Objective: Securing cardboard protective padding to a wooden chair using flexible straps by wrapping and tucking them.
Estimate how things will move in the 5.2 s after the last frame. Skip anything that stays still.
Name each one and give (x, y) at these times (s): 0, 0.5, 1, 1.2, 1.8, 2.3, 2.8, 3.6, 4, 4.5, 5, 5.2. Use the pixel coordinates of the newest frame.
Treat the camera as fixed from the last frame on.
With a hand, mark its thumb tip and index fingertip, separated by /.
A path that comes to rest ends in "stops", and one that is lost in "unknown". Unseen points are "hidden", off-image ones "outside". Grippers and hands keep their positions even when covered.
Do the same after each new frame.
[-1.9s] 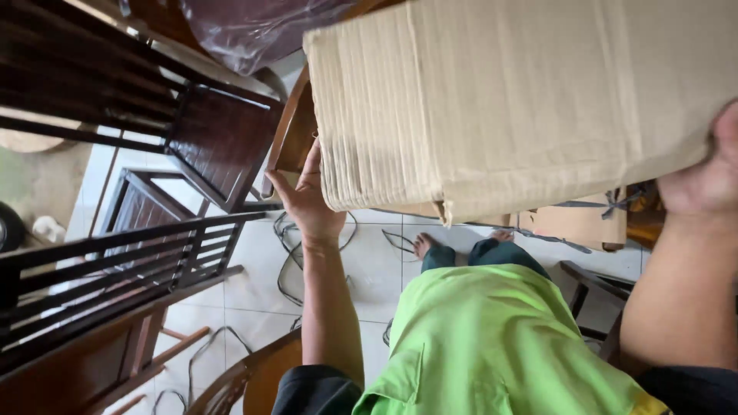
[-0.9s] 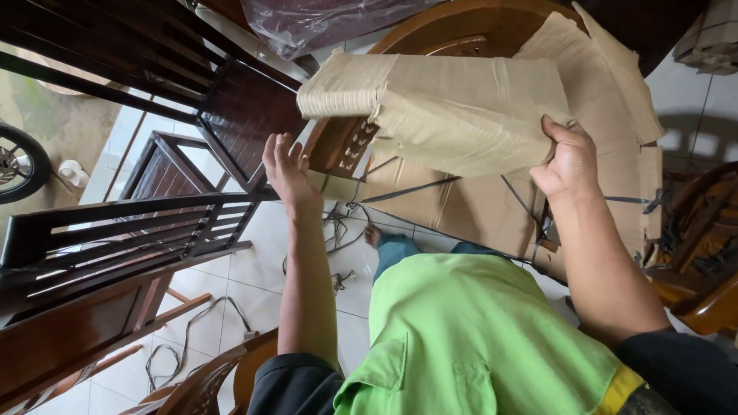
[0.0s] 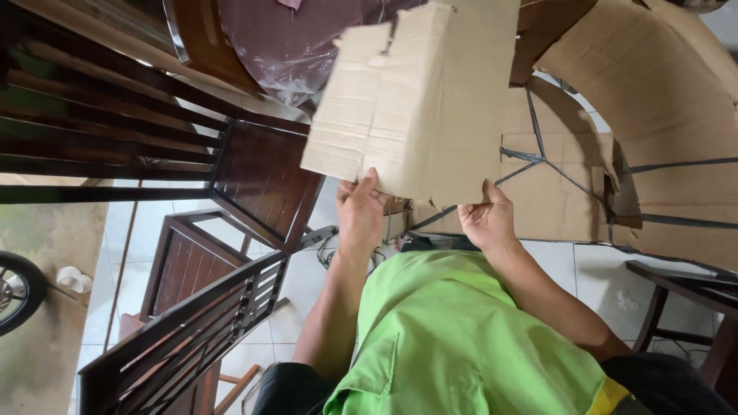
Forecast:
creased brown cardboard sheet: (421, 104) (409, 142) (399, 147) (397, 152) (396, 141) (398, 147) (404, 145) (390, 153) (382, 150) (389, 146) stops
left hand: (370, 174)/(363, 165) (348, 190)/(334, 186) (388, 190)/(368, 178) (383, 194)/(371, 188) (361, 188)/(359, 185) (375, 223)/(350, 209) (385, 207)/(370, 200) (377, 204)/(355, 204) (375, 200)/(349, 197) (504, 176)/(485, 145) outside/(734, 116) outside
right hand: (489, 176)/(477, 183) (433, 230)/(432, 229) (401, 205)/(407, 190) (388, 212)/(395, 187) (394, 219)/(396, 185) (390, 246)/(389, 214) (403, 250)/(402, 215) (535, 267)/(532, 264) (549, 281)/(546, 278) (668, 295)/(664, 290) outside outside

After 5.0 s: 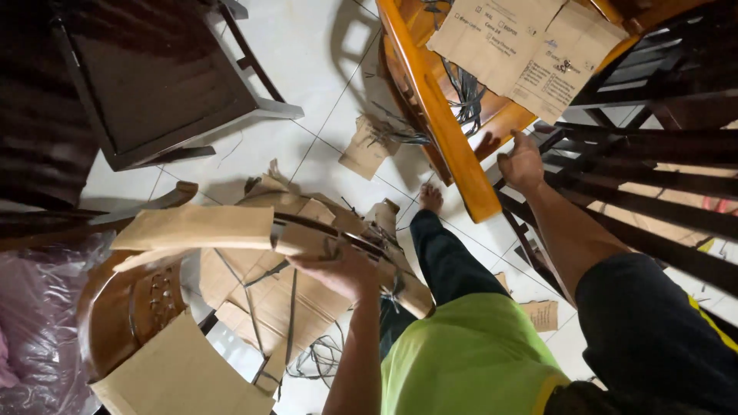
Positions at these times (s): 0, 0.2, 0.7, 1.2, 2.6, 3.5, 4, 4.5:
creased brown cardboard sheet: (179, 378) (179, 378) (179, 378) (179, 378) (179, 378) (179, 378) (187, 385) (192, 386)
bundle of dark plastic straps: (461, 98) (461, 98) (461, 98) (480, 98) (337, 390) (282, 296) (274, 300) (274, 300)
left hand: (338, 245)/(286, 257) (340, 243)/(286, 257) (341, 241)/(287, 261) (344, 235)/(287, 256) outside outside outside outside
right hand: (502, 147)/(513, 132) (487, 100)/(510, 82) (461, 91)/(489, 46) (489, 87)/(507, 41) (327, 337)/(322, 306) (288, 307)/(298, 272) (359, 328)/(364, 316) (311, 302)/(313, 294)

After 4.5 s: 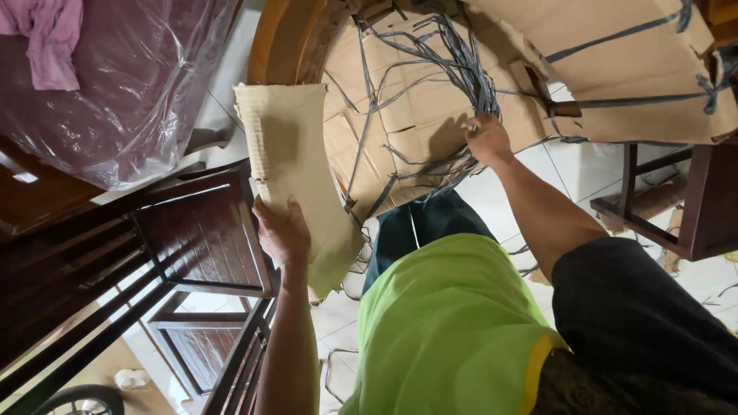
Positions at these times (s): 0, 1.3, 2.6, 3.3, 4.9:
single dark plastic strap: hidden (411, 180) (437, 233) (321, 256) (471, 248)
left hand: (291, 202)/(263, 197) (322, 220)/(281, 194) (326, 219)/(326, 195) (270, 254)/(307, 262) (269, 273)/(277, 265)
right hand: (470, 129)/(468, 125) (418, 144)/(428, 133) (487, 181)/(460, 145) (364, 238)/(335, 258) (624, 150)/(619, 154)

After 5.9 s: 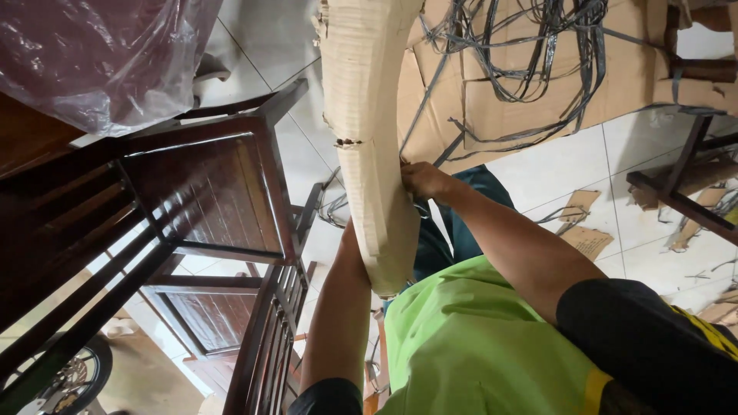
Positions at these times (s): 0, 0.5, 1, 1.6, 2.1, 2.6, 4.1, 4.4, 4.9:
single dark plastic strap: (406, 165) (412, 166) (423, 195) (396, 252) (352, 248) (363, 263) (391, 261) (367, 254) (382, 258)
left hand: (337, 176)/(348, 173) (341, 175)/(351, 172) (298, 218)/(308, 211) (342, 254)/(351, 250) (361, 256)/(372, 254) (358, 266)/(371, 277) (373, 255)/(376, 254) (367, 249)/(373, 245) (382, 253)/(383, 251)
right hand: (404, 172)/(396, 180) (407, 174)/(407, 182) (450, 200)/(445, 195) (407, 269)/(417, 266) (351, 284)/(363, 276) (369, 275)/(360, 264) (430, 263)/(422, 253) (380, 273)/(373, 263) (391, 269)/(395, 269)

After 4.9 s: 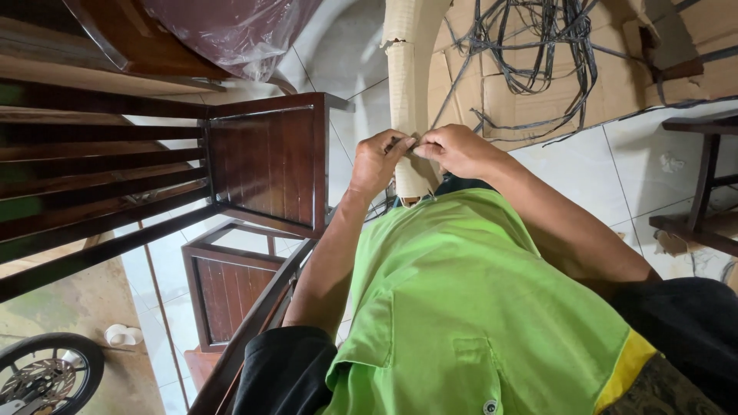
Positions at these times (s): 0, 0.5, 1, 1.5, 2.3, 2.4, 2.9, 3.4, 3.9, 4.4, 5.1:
single dark plastic strap: (413, 144) (416, 142) (404, 134) (401, 134) (402, 149) (404, 150) (404, 153) (406, 145) (420, 146) (398, 140) (403, 137)
left hand: (414, 141)/(414, 142) (411, 141)/(412, 138) (403, 137)/(403, 130) (396, 134)/(393, 112) (406, 158)/(397, 152) (405, 155)/(397, 155) (409, 161)/(401, 158) (390, 163)/(389, 169) (404, 144)/(411, 147) (410, 146)/(411, 144) (407, 142)/(394, 132)
right hand: (420, 148)/(423, 157) (427, 138)/(430, 144) (407, 148)/(406, 126) (411, 144)/(417, 146) (409, 146)/(410, 151) (409, 146)/(408, 151) (407, 149)/(406, 164) (421, 142)/(428, 146) (437, 145)/(444, 148) (416, 117)/(406, 117) (416, 136)/(418, 139)

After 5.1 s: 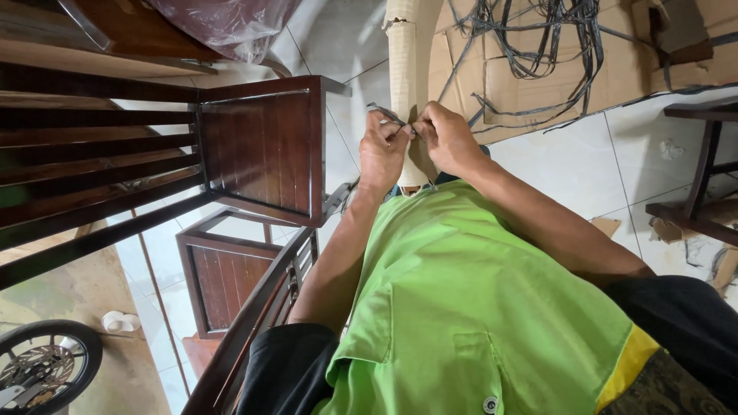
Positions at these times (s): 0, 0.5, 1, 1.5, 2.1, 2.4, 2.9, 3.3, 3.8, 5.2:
creased brown cardboard sheet: (409, 58) (409, 58) (409, 58) (409, 58) (409, 58) (409, 58) (419, 53) (419, 36) (422, 21) (420, 26)
single dark plastic strap: (404, 124) (403, 123) (400, 121) (402, 119) (404, 126) (405, 132) (411, 133) (414, 138) stops
single dark plastic strap: hidden hidden hidden hidden hidden hidden hidden hidden (540, 103) (505, 10)
left hand: (408, 129)/(395, 119) (406, 140)/(389, 106) (405, 140)/(387, 101) (398, 141)/(395, 111) (406, 140)/(401, 140) (394, 148)/(392, 149) (410, 113)/(383, 94) (412, 74)/(385, 57) (408, 73)/(380, 60) (351, 89)/(367, 104)
right hand: (417, 124)/(420, 127) (412, 128)/(412, 123) (409, 129)/(407, 128) (418, 131)/(416, 134) (408, 127)/(413, 133) (416, 122)/(420, 125) (429, 151)/(417, 129) (471, 131)/(465, 125) (513, 118)/(508, 123) (653, 53)/(678, 28)

